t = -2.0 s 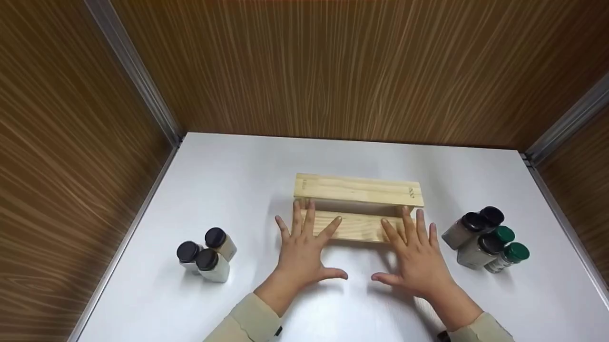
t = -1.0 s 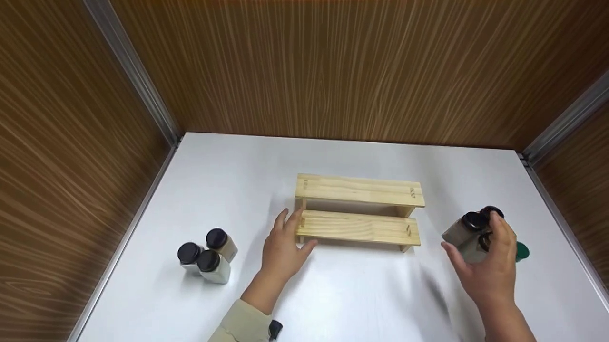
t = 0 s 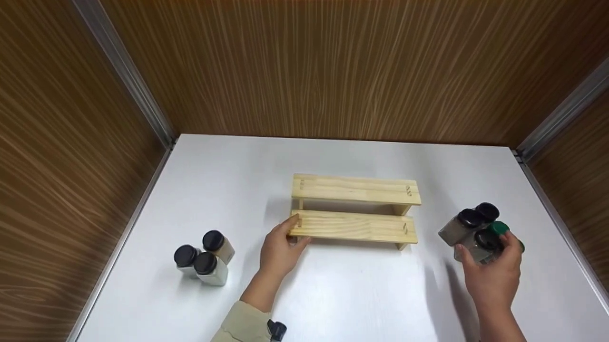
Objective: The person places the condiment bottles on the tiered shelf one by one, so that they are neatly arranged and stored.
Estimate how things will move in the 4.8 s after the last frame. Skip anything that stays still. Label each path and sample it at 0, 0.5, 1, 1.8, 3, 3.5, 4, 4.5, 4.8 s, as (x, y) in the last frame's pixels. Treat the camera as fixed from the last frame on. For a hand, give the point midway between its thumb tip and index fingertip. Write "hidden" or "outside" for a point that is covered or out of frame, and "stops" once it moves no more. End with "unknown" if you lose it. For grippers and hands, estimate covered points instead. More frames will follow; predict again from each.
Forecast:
black-capped jar of gray-green spice: (478, 247) (473, 247) (473, 249) (461, 251) (444, 225) (428, 216) (405, 205) (391, 199) (380, 195)
right hand: (489, 236) (482, 239) (478, 239) (465, 241) (452, 219) (435, 209) (412, 199) (396, 191) (385, 188)

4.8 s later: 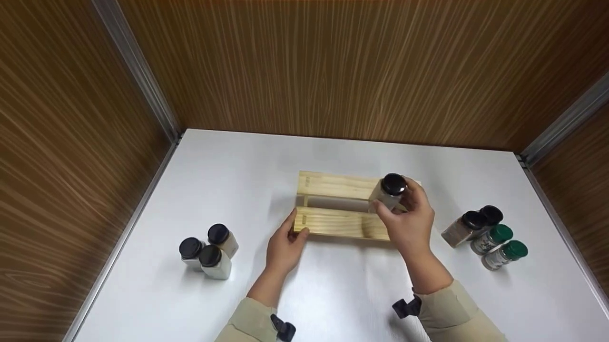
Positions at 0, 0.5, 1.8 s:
black-capped jar of gray-green spice: (387, 193) (371, 187) (330, 165)
right hand: (391, 188) (373, 181) (334, 158)

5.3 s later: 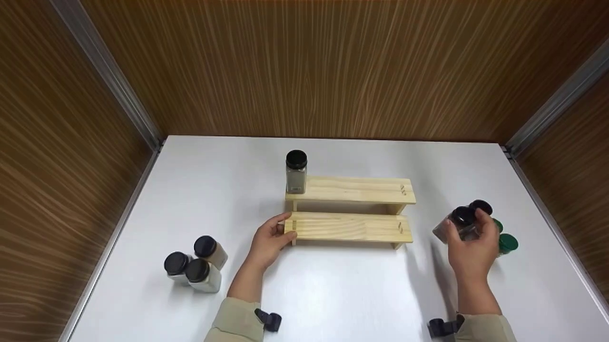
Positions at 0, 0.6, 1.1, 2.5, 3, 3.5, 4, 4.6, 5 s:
black-capped jar of brown spice: (454, 224) (452, 226) (449, 227) (451, 230) (447, 219) (439, 209) (428, 198) (406, 184) (389, 181)
right hand: (468, 213) (466, 218) (461, 217) (455, 222) (453, 211) (445, 202) (437, 190) (414, 177) (397, 174)

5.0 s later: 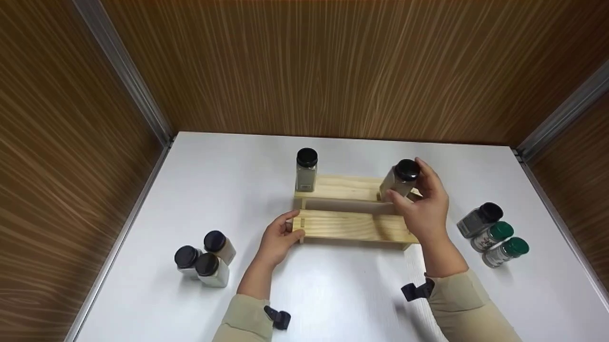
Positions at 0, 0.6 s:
black-capped jar of brown spice: (399, 181) (375, 173)
right hand: (407, 174) (382, 164)

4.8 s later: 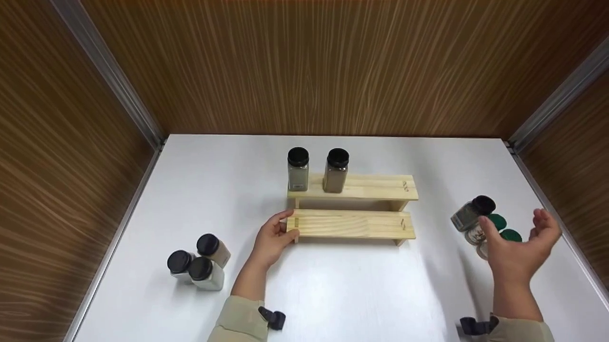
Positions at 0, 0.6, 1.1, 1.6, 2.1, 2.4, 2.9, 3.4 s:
green-capped spice bottle: (501, 243) (501, 243) (500, 245) (499, 246) (493, 246) (484, 235) (462, 221) (444, 205)
right hand: (515, 211) (513, 229) (510, 235) (510, 237) (504, 237) (495, 230) (471, 212) (453, 196)

